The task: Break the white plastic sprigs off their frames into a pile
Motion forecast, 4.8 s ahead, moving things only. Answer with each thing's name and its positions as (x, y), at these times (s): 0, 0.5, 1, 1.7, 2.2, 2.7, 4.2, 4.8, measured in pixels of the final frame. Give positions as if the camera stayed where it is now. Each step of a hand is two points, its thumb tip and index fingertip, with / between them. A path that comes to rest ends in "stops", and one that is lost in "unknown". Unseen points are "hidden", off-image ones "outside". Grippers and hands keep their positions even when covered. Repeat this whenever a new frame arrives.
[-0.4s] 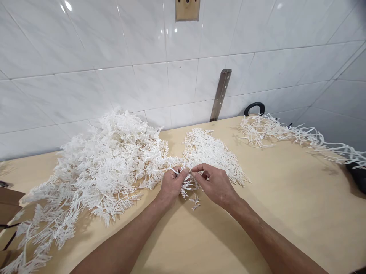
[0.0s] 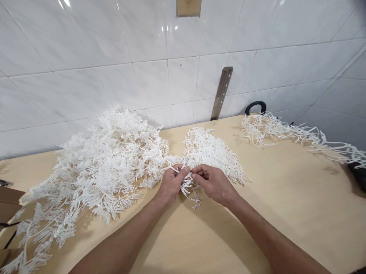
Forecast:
white plastic sprig frame: (185, 178) (187, 179) (188, 179) (186, 177) (186, 177) (183, 174) (186, 174) (190, 169)
left hand: (191, 167)/(187, 174) (195, 171)/(189, 179) (193, 172)/(186, 180) (192, 169)/(186, 175) (192, 168)/(184, 176) (190, 167)/(184, 175) (195, 174)/(191, 175) (188, 166)/(186, 172)
right hand: (194, 176)/(192, 175) (198, 178)/(197, 181) (202, 173)/(202, 178) (198, 176)/(195, 176) (197, 175)/(194, 176) (192, 183)/(192, 191) (198, 175)/(197, 180) (203, 169)/(203, 172)

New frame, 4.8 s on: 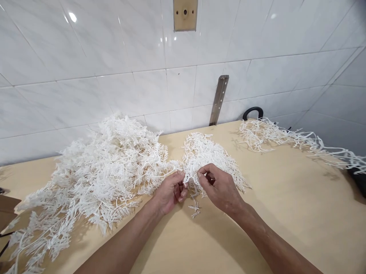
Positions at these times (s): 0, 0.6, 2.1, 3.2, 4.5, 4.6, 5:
left hand: (187, 172)/(185, 179) (193, 178)/(192, 187) (194, 177)/(188, 188) (197, 182)/(187, 190) (195, 178)/(189, 189) stops
right hand: (201, 176)/(202, 178) (198, 176)/(199, 179) (197, 180)/(193, 184) (205, 174)/(203, 179) (197, 180)/(196, 184) (197, 181)/(195, 185) (208, 170)/(209, 174)

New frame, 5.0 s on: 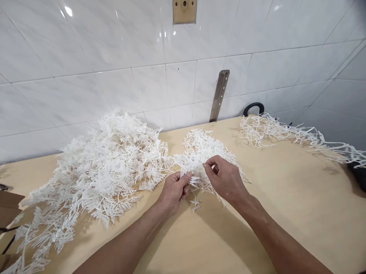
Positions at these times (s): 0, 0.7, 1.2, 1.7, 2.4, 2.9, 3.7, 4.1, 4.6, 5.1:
left hand: (195, 172)/(187, 184) (190, 169)/(186, 180) (191, 170)/(183, 180) (190, 169)/(184, 180) (192, 170)/(183, 179) (191, 170)/(185, 182) (194, 174)/(187, 183) (192, 173)/(182, 182) (189, 168)/(184, 178) (191, 169)/(185, 181)
right hand: (207, 166)/(208, 169) (194, 177)/(192, 179) (192, 177)/(192, 186) (192, 180)/(191, 180) (191, 179)/(191, 184) (193, 179)/(194, 184) (192, 181)/(193, 184) (193, 185)/(193, 187) (205, 168)/(205, 165) (190, 178)/(191, 183)

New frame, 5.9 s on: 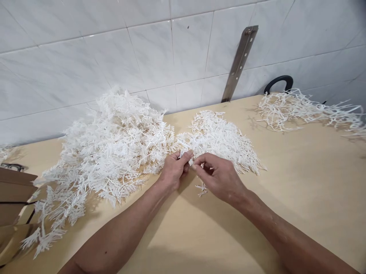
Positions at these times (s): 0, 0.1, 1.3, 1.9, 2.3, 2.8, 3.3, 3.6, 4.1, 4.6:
white plastic sprig frame: (186, 150) (186, 150) (189, 149) (188, 151) (185, 148) (186, 150) (188, 150) (187, 150) (186, 147) (196, 154)
left hand: (195, 150)/(187, 161) (196, 150)/(188, 161) (198, 152)/(188, 164) (198, 154)/(188, 164) (194, 150)/(183, 161) (196, 153)/(185, 164) (197, 153)/(185, 164) (195, 152)/(183, 162) (194, 152)/(182, 159) (207, 165)/(195, 168)
right hand: (197, 166)/(196, 169) (205, 159)/(206, 161) (198, 167)/(198, 171) (197, 169)/(196, 173) (204, 164)/(205, 167) (195, 166)/(196, 169) (196, 167)/(194, 173) (197, 169)/(197, 173) (208, 163)/(204, 163) (206, 151)/(212, 163)

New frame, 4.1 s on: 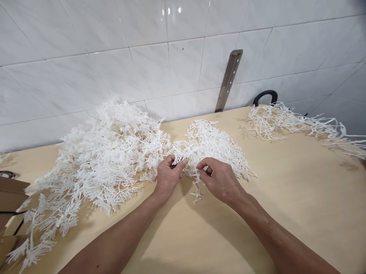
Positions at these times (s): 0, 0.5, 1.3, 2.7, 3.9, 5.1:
white plastic sprig frame: (181, 155) (191, 161) (195, 163) (192, 162) stops
left hand: (188, 160)/(177, 166) (200, 172)/(190, 176) (195, 166)/(188, 171) (193, 166)/(192, 174) (193, 168)/(187, 177) (196, 170)/(188, 179)
right hand: (202, 171)/(199, 171) (199, 159)/(205, 170) (201, 156)/(202, 165) (199, 161)/(198, 163) (198, 166)/(195, 169) (213, 155)/(213, 155)

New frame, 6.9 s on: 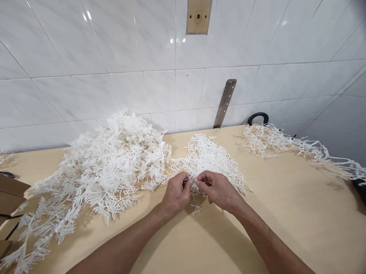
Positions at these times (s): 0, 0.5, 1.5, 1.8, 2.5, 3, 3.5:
right hand: (199, 183)/(197, 185) (200, 181)/(199, 186) (202, 172)/(201, 175) (195, 180)/(194, 183) (196, 178)/(195, 180) (196, 177)/(195, 182) (195, 178)/(195, 184)

